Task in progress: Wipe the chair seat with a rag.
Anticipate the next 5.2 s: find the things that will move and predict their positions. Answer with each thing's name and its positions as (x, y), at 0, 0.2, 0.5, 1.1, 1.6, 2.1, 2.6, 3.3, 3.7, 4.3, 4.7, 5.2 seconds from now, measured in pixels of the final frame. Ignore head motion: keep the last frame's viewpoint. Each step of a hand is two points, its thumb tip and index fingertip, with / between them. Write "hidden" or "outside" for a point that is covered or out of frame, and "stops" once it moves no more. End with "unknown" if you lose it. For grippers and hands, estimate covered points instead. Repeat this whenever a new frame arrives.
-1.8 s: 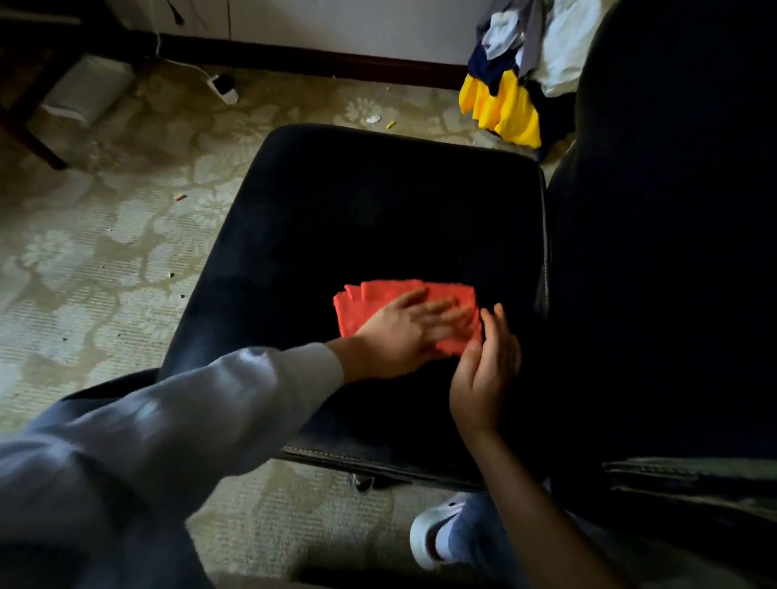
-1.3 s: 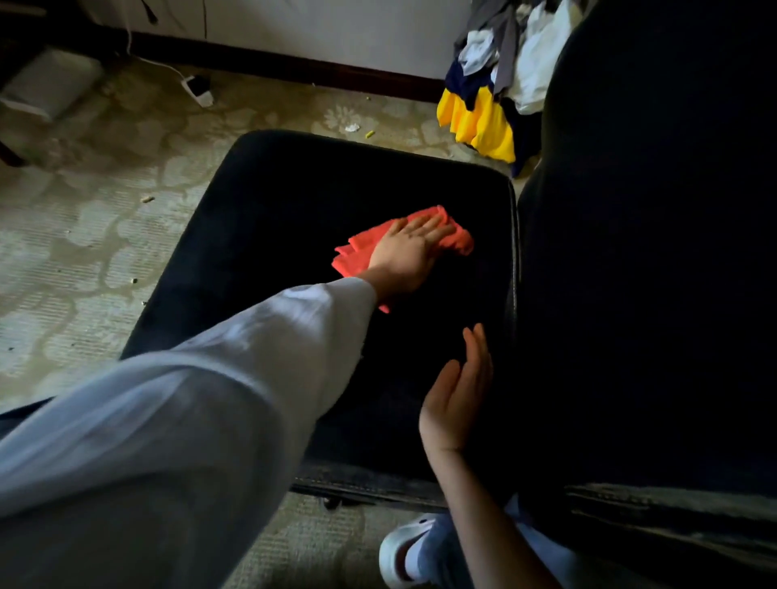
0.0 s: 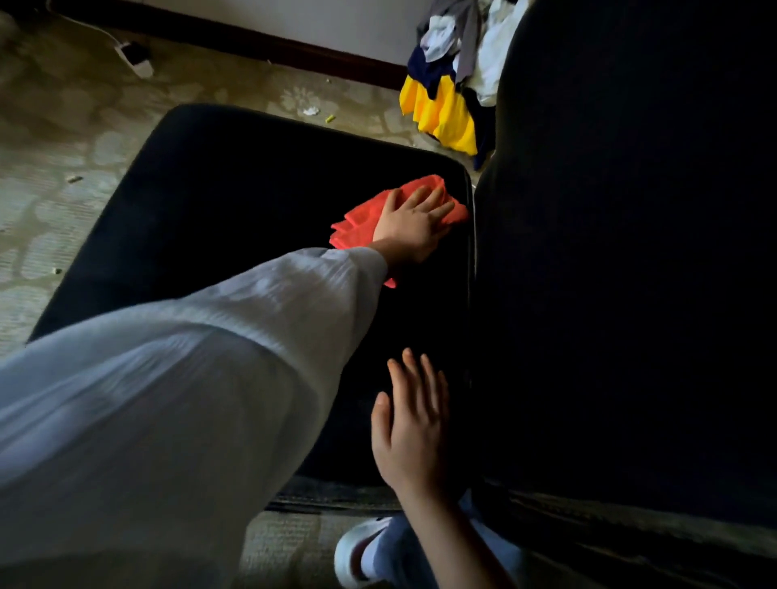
red rag: (388, 219) (403, 241) (401, 299) (267, 408) (162, 359) (48, 433) outside outside (9, 413) (11, 451) (18, 435) (52, 473)
black leather swivel chair: (407, 298) (407, 298) (407, 298) (407, 298) (407, 298) (391, 322) (387, 319) (385, 313) (385, 306) (387, 323) (386, 318) (389, 325)
left hand: (448, 225)/(452, 199) (462, 265)/(470, 239) (457, 337)/(477, 311) (313, 453)/(352, 411) (234, 342)/(232, 298) (17, 385)/(17, 366) outside outside outside outside (6, 406)/(6, 382) (19, 442)/(15, 406)
right hand: (388, 384)/(393, 359) (391, 384)/(395, 362) (401, 402)/(406, 365) (357, 430)/(370, 392) (323, 413)/(330, 376) (202, 434)/(211, 374) (151, 461)/(148, 398) (143, 449)/(144, 387) (125, 422)/(128, 365) (122, 421)/(126, 365) (123, 420)/(126, 362) (139, 421)/(131, 369)

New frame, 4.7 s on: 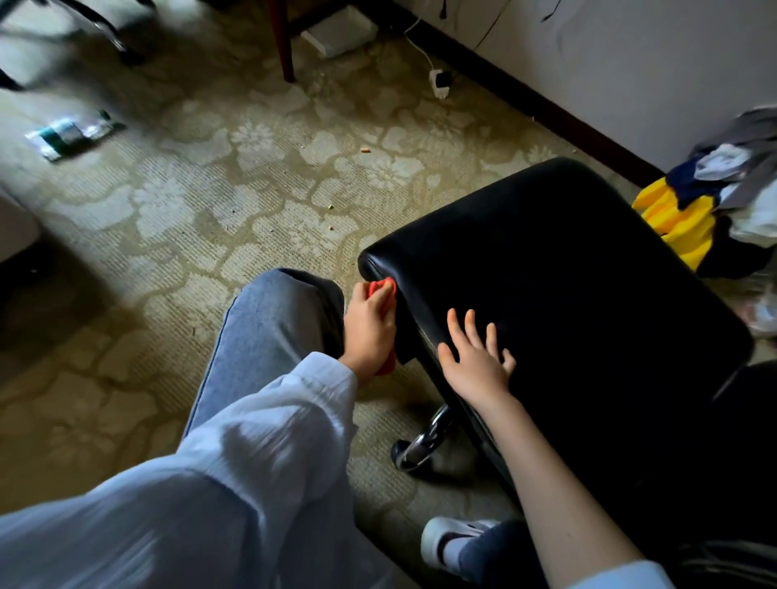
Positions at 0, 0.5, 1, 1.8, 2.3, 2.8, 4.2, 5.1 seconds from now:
red rag: (384, 316) (399, 350) (408, 312) (408, 295) (450, 341) (388, 340) (421, 339) (441, 376)
black leather swivel chair: (607, 376) (613, 387) (613, 390) (619, 397) (619, 396) (617, 393) (614, 403) (618, 403)
left hand: (391, 297)/(392, 283) (395, 322)/(401, 300) (423, 315)/(421, 305) (434, 303)/(430, 296) (464, 332)/(470, 325) (384, 332)/(387, 308) (432, 349)/(433, 347) (458, 391)/(456, 381)
right hand: (443, 343)/(452, 308) (457, 350)/(459, 314) (462, 416)/(501, 353) (461, 429)/(501, 357) (461, 430)/(504, 356) (477, 461)/(520, 387) (454, 439)/(495, 367) (490, 482)/(553, 422)

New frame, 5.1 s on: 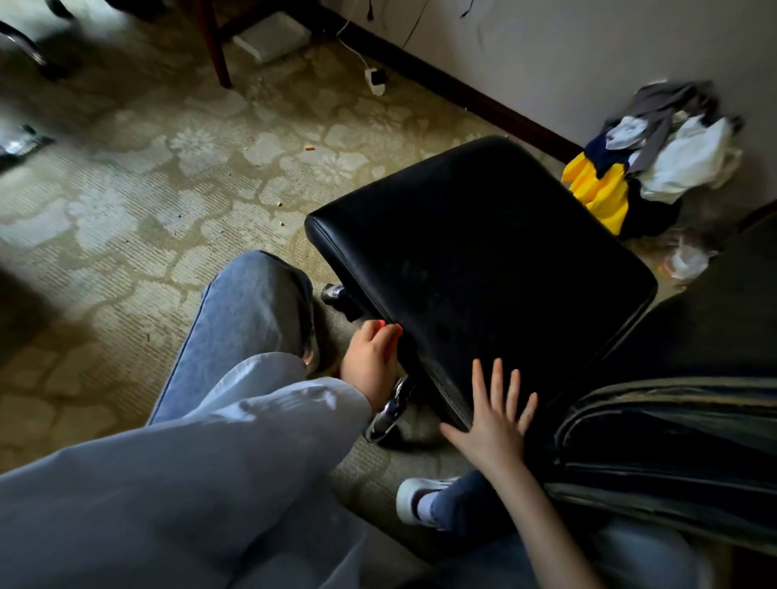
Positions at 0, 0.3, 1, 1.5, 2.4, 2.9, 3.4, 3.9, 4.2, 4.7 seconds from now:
red rag: (384, 328) (408, 352) (406, 353) (424, 435) (414, 371) (398, 354) (449, 414) (420, 380) (410, 365) (422, 404)
left hand: (398, 337)/(399, 333) (422, 357)/(422, 357) (415, 350)/(412, 349) (456, 386)/(452, 387) (469, 390)/(470, 384) (427, 349)/(424, 340) (473, 421)/(479, 405) (430, 370)/(432, 359) (410, 371)/(417, 350) (445, 412)/(449, 404)
right hand: (439, 418)/(485, 355) (441, 427)/(480, 362) (442, 430)/(483, 364) (439, 429)/(491, 372) (435, 432)/(490, 368) (452, 441)/(494, 375) (469, 455)/(494, 385) (464, 452)/(490, 386) (448, 443)/(469, 374) (437, 485)/(436, 433)

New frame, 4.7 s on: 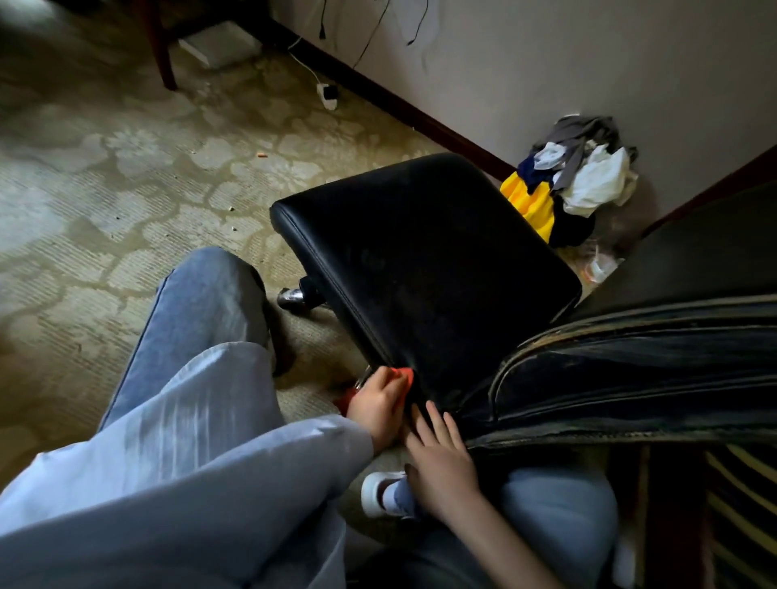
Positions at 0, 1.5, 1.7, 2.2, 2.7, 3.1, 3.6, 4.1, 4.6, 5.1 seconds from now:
red rag: (386, 384) (355, 382) (397, 382) (378, 376) (427, 387) (423, 435) (428, 397) (427, 379) (415, 392) (451, 364)
black leather swivel chair: (486, 316) (496, 320) (493, 313) (496, 315) (497, 317) (495, 320) (495, 312) (500, 313) (494, 314) (496, 303)
left hand: (408, 388)/(411, 382) (391, 405)/(406, 398) (421, 399)/(433, 387) (401, 401)/(413, 402) (444, 397)/(449, 387) (451, 456)/(444, 435) (455, 424)/(472, 411) (486, 384)/(491, 374) (452, 428)/(465, 435) (513, 382)/(516, 376)
right hand: (402, 457)/(399, 411) (447, 498)/(452, 436) (444, 490)/(451, 437) (454, 494)/(465, 446) (451, 487)/(460, 455) (444, 499)/(455, 471) (459, 475)/(463, 478) (453, 479)/(471, 466) (460, 478)/(467, 473) (469, 473)/(471, 465)

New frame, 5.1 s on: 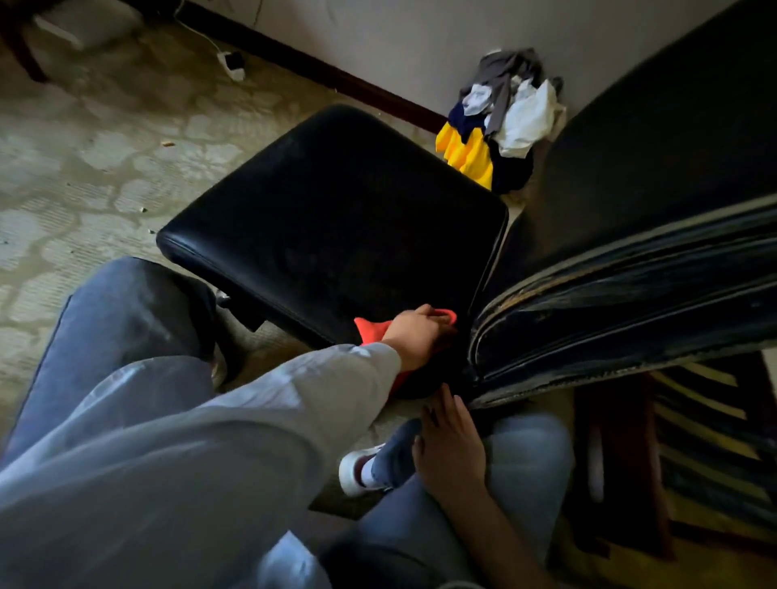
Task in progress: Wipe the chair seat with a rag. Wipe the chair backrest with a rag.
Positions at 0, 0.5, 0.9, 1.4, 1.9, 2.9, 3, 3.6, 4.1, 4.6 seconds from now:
red rag: (391, 333) (347, 357) (280, 309) (368, 370) (224, 258) (249, 314) (257, 305) (274, 294) (376, 316) (664, 209)
black leather swivel chair: (425, 261) (424, 272) (421, 278) (418, 283) (421, 276) (416, 269) (417, 271) (409, 258) (433, 264) (583, 225)
left hand: (453, 339)/(457, 332) (383, 380)/(408, 381) (304, 267)/(309, 272) (406, 364)/(424, 346) (236, 267)/(240, 258) (269, 275)/(278, 258) (293, 287)/(306, 267) (297, 263)/(294, 240) (392, 290)/(399, 269) (730, 129)/(759, 79)
right hand: (422, 438)/(427, 429) (424, 450)/(437, 440) (416, 418)/(426, 394) (419, 441)/(430, 425) (415, 443)/(425, 409) (387, 363)/(394, 334) (365, 347)/(390, 319) (343, 334)/(386, 321) (390, 337)/(412, 307) (764, 261)/outside

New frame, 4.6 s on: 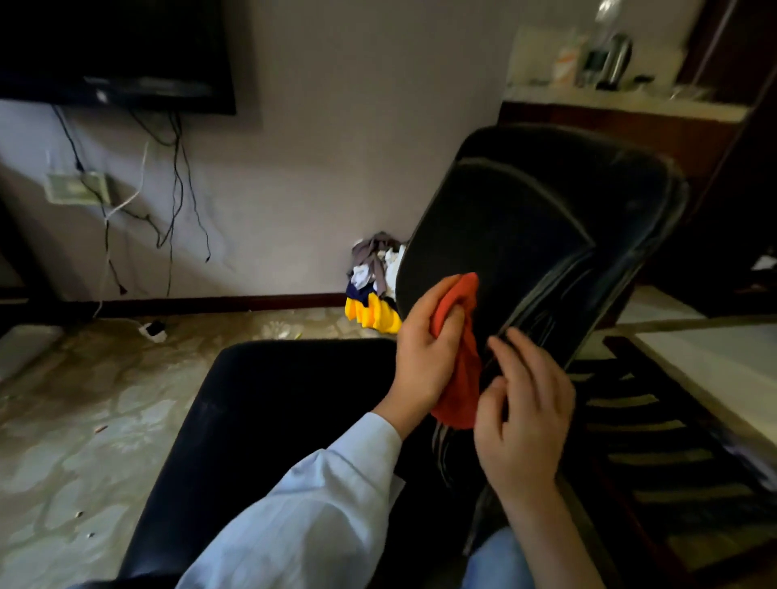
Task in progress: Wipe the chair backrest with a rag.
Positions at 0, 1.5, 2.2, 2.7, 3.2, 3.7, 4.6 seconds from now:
red rag: (456, 352) (510, 345) (536, 311) (507, 349) (513, 352) (491, 351) (456, 377)
black leather swivel chair: (407, 395) (447, 339) (457, 332) (457, 335) (446, 344) (431, 353) (418, 352)
left hand: (457, 305)/(455, 277) (538, 297)/(549, 280) (586, 265)/(597, 244) (543, 304)/(560, 289) (533, 313)/(546, 292) (522, 297)/(525, 273) (477, 323)/(482, 303)
right hand: (499, 374)/(496, 331) (561, 307)/(642, 262) (597, 299)/(658, 248) (587, 309)/(649, 261) (561, 323)/(632, 275) (541, 339)/(617, 285) (523, 360)/(603, 315)

